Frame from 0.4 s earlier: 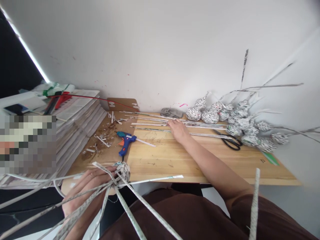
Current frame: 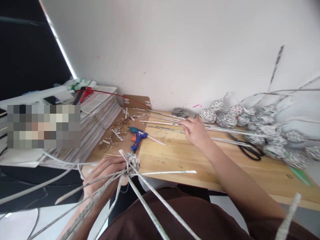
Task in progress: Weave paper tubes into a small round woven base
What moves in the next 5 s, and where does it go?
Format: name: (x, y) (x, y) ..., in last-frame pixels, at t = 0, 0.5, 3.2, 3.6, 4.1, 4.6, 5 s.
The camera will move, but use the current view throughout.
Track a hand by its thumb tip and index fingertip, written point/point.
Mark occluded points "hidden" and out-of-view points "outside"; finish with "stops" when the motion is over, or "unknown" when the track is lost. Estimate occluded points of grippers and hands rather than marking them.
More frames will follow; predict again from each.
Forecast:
woven paper base with spokes: (131, 163) (131, 163) hidden (139, 172) (140, 172) (144, 167) (155, 166)
long rolled paper tube: (202, 125) (204, 136) (214, 159) (210, 164) (209, 164) (190, 121) (195, 121)
right hand: (183, 125)/(178, 125) (199, 136)/(194, 135) (171, 167)/(172, 171) (165, 172)/(168, 177) (163, 168)/(166, 172) (173, 153)/(170, 150) (155, 158)/(154, 157)

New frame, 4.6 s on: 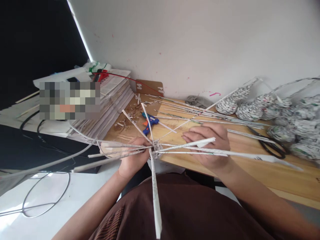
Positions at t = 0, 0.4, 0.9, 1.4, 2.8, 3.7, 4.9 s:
woven paper base with spokes: (156, 149) (167, 150) (168, 151) (167, 152) (166, 146) stops
long rolled paper tube: (209, 108) (214, 108) (233, 129) (231, 125) (218, 108) (220, 112) (224, 114)
left hand: (151, 145)/(151, 149) (161, 144)/(160, 147) (162, 145)/(162, 147) (161, 146)/(162, 150) (162, 141)/(163, 142) (163, 142)/(163, 145) (164, 141)/(162, 142)
right hand: (186, 139)/(183, 136) (167, 143)/(166, 142) (169, 143)/(167, 143) (167, 143)/(169, 145) (171, 147)/(169, 147) (171, 148)/(168, 148) (170, 140)/(173, 140)

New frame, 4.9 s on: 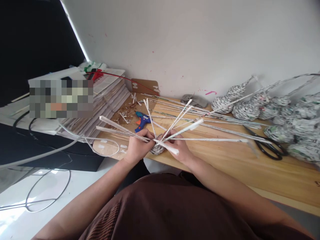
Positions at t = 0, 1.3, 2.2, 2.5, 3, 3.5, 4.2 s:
woven paper base with spokes: (157, 147) (160, 146) (161, 149) (161, 150) (161, 151) (160, 153) (156, 143)
long rolled paper tube: (214, 113) (208, 100) (221, 168) (220, 178) (224, 188) (223, 191) (197, 181)
left hand: (154, 141)/(152, 141) (155, 139)/(157, 138) (157, 142)/(162, 144) (158, 143)/(165, 147) (157, 143)/(159, 143) (160, 145)/(158, 148) (150, 139)/(150, 139)
right hand: (159, 139)/(163, 139) (165, 139)/(163, 137) (164, 134)/(165, 135) (163, 135)/(165, 137) (162, 137)/(164, 139) (160, 148)/(156, 146) (160, 154)/(156, 160)

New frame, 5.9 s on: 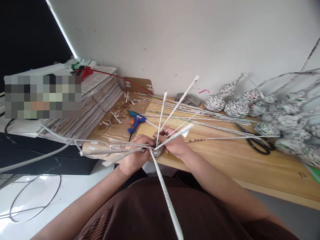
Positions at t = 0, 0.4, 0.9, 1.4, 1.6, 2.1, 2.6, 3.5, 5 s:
woven paper base with spokes: (156, 149) (154, 149) (155, 149) (156, 149) (155, 148) (154, 148) (149, 144) stops
long rolled paper tube: (207, 139) (209, 139) (210, 140) (210, 140) (210, 139) (210, 140) (206, 135) (192, 128) (188, 125)
left hand: (150, 144)/(154, 147) (150, 142)/(152, 141) (152, 143)/(155, 143) (152, 144)/(157, 145) (151, 143)/(155, 143) (149, 142)/(153, 139) (146, 137)/(146, 137) (150, 131)/(150, 134) (147, 136)/(153, 135)
right hand: (153, 138)/(156, 137) (155, 143)/(155, 144) (158, 137)/(160, 140) (158, 136)/(161, 137) (158, 138)/(159, 139) (155, 139)/(155, 138) (153, 145)/(150, 137) (152, 139)/(155, 138) (153, 138)/(155, 138)

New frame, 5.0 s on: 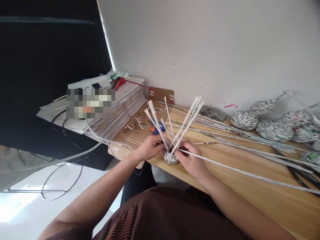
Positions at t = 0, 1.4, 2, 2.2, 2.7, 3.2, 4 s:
woven paper base with spokes: (171, 155) (170, 148) (172, 149) (172, 150) (172, 150) (171, 154) (171, 159)
long rolled paper tube: (214, 143) (213, 121) (251, 212) (243, 156) (245, 142) (238, 137) (213, 127)

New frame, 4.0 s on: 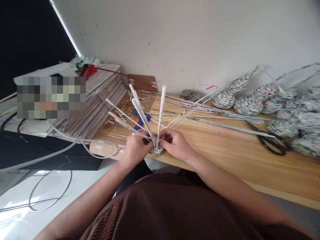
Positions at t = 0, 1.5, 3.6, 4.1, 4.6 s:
long rolled paper tube: (194, 109) (196, 102) (203, 114) (213, 130) (206, 132)
left hand: (153, 140)/(154, 139) (153, 142)/(154, 140) (155, 147)/(157, 147) (153, 142)/(153, 144) (152, 142)/(152, 143)
right hand: (157, 141)/(157, 139) (162, 136)/(164, 135) (156, 139)/(157, 137) (158, 139)/(161, 141) (159, 139)/(159, 140)

